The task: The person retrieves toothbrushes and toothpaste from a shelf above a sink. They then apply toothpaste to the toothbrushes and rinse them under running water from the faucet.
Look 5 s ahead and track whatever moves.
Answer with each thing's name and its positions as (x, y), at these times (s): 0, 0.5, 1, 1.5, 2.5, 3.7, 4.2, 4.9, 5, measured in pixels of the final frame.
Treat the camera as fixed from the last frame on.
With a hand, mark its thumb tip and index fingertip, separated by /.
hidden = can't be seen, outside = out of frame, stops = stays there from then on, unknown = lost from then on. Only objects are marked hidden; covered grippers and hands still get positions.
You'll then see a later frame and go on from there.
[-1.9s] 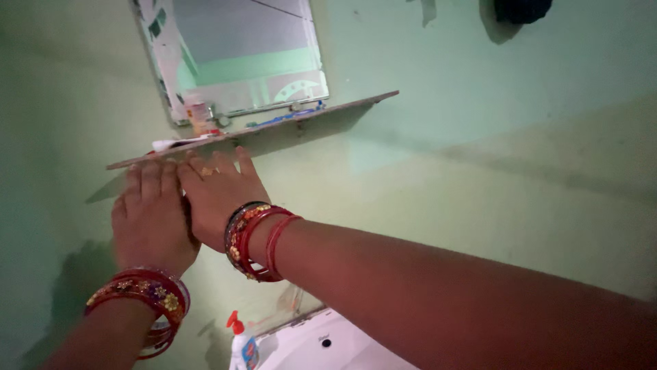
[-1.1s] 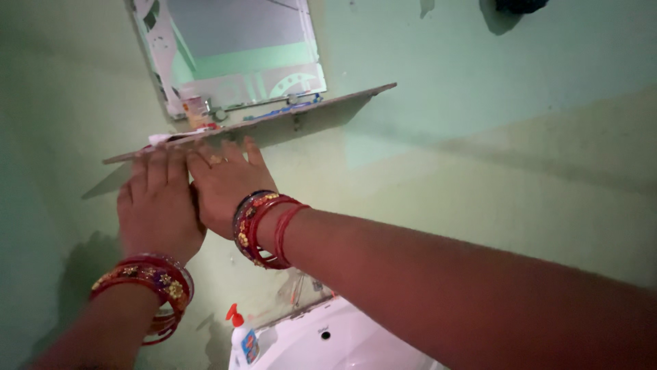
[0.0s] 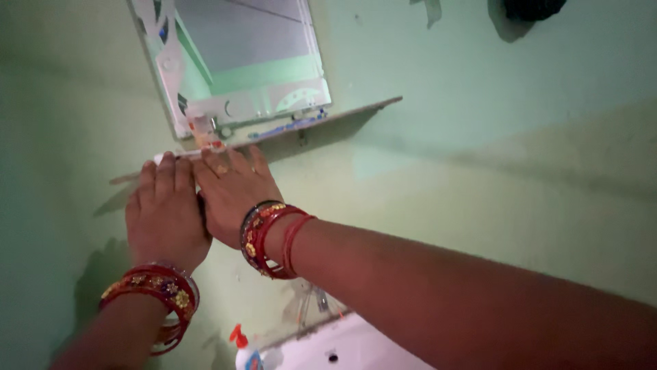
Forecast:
small plastic jar with white lid: (203, 129) (203, 129) (203, 129) (203, 129) (199, 121) (190, 108) (170, 114) (220, 238) (227, 256)
left hand: (197, 202)/(184, 159) (196, 144)/(177, 108) (171, 125)/(144, 106) (171, 132)/(156, 130) (215, 129)/(186, 123) (204, 121)/(174, 109) (183, 128)/(153, 108) (233, 239)/(194, 227) (241, 260)/(203, 244)
right hand: (207, 195)/(199, 159) (205, 141)/(200, 112) (224, 146)/(219, 119) (216, 151)/(215, 132) (219, 172)/(212, 142) (226, 178)/(215, 141) (224, 178)/(214, 138) (239, 271)/(237, 240) (242, 281)/(245, 262)

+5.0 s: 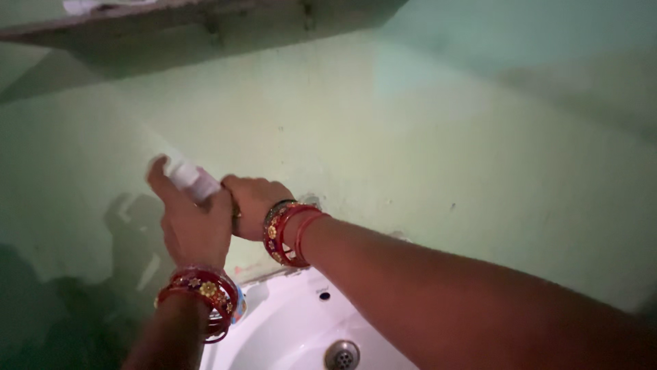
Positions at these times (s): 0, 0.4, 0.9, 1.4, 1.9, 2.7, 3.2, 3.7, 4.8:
small plastic jar with white lid: (195, 182) (252, 306) (259, 358) hidden hidden hidden hidden hidden hidden
left hand: (219, 191)/(163, 163) (255, 282)/(233, 282) (255, 308)/(246, 322) (209, 209)/(212, 194) (137, 28)/outside outside (168, 6)/(169, 16) (176, 23)/(157, 9) (172, 10)/outside
right hand: (222, 218)/(228, 193) (261, 309)/(272, 302) (256, 337)/(257, 321) (220, 220)/(215, 218) (160, 52)/(131, 37) (191, 28)/(180, 2) (194, 38)/(187, 4) (204, 52)/outside (207, 59)/outside

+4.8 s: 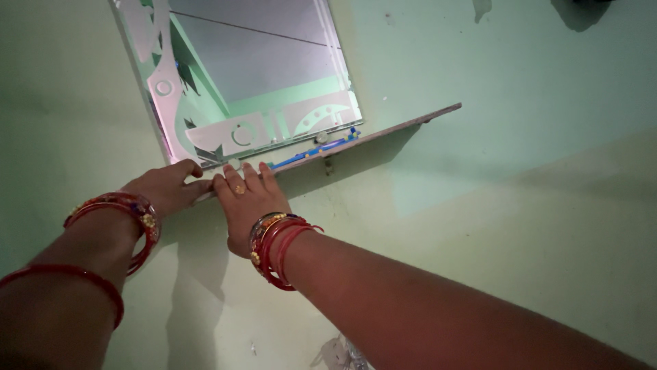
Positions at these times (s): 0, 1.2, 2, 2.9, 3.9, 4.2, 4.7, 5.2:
white, orange and red toothpaste tube: hidden (198, 174) (191, 184) outside outside hidden hidden hidden
left hand: (213, 187)/(195, 176) (203, 188)/(193, 175) (202, 194)/(178, 176) outside outside (228, 350)/(237, 345) (188, 218)/(191, 210) (220, 172)/(215, 166)
right hand: (240, 226)/(220, 174) (243, 229)/(220, 172) (235, 243)/(214, 185) outside outside (232, 369)/(226, 363) (204, 230)/(194, 216) (255, 206)/(246, 180)

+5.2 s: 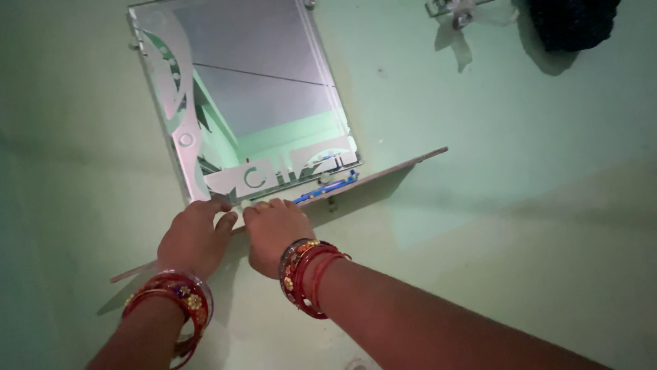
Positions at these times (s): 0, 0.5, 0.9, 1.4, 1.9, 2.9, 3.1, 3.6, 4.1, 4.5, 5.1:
bunch of blue and white toothbrushes: (323, 190) (323, 190) (323, 190) (323, 190) (323, 190) (334, 187) (333, 187) (314, 191) (316, 190) (305, 196) (306, 193)
left hand: (230, 215)/(227, 209) (268, 211)/(266, 204) (277, 197)/(278, 203) (280, 206)/(281, 202) (277, 205)/(280, 203) (281, 205)/(270, 208) (279, 203)/(271, 209) (276, 205)/(267, 211) (277, 204)/(269, 206) (262, 209)/(259, 213) (274, 207)/(262, 214)
right hand: (261, 244)/(253, 221) (298, 237)/(282, 203) (307, 241)/(293, 194) (311, 245)/(295, 203) stops

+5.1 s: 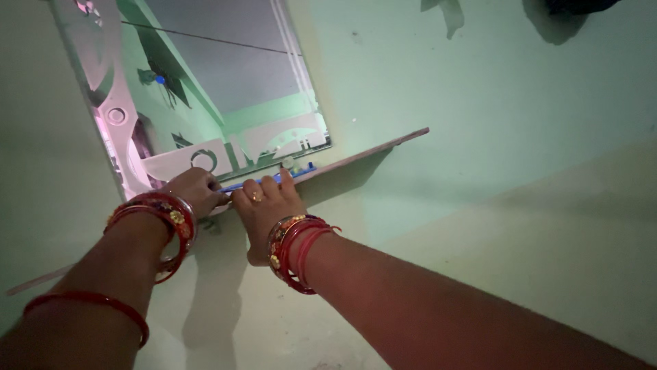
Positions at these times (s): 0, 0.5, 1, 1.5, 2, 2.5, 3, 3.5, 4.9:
bunch of blue and white toothbrushes: (257, 183) (246, 188) (237, 188) (231, 189) (217, 189) (192, 189) (136, 178) (51, 293) outside
left hand: (226, 198)/(212, 205) (218, 202)/(204, 208) (217, 202)/(201, 210) (206, 206)/(197, 209) (193, 210)/(191, 200) (173, 215)/(164, 205) (149, 207)/(136, 214) (111, 308)/(101, 305) outside
right hand: (261, 250)/(243, 194) (263, 251)/(244, 196) (261, 250)/(244, 193) (261, 251)/(242, 191) (259, 253)/(236, 188) (245, 261)/(225, 193) (150, 205)/(168, 190) (87, 252)/(146, 247) outside

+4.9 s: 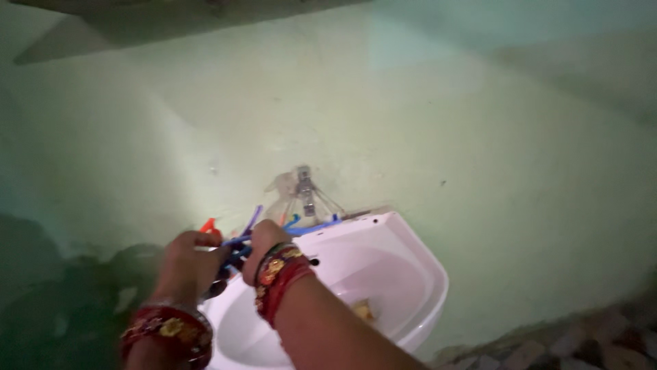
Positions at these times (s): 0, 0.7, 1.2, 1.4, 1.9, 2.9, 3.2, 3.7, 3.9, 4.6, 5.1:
bunch of blue and white toothbrushes: (249, 239) (290, 257) (331, 277) (331, 277) (331, 277) hidden hidden hidden hidden hidden hidden
left hand: (229, 243)/(220, 242) (234, 273)/(226, 263) (259, 282)/(257, 275) (255, 270)/(253, 265) (234, 207)/(231, 199) outside outside outside outside outside outside
right hand: (251, 267)/(259, 252) (258, 283)/(267, 275) (251, 259)/(249, 264) (252, 250)/(245, 256) (234, 199)/(219, 205) outside outside outside outside (358, 3)/outside (291, 19)/outside

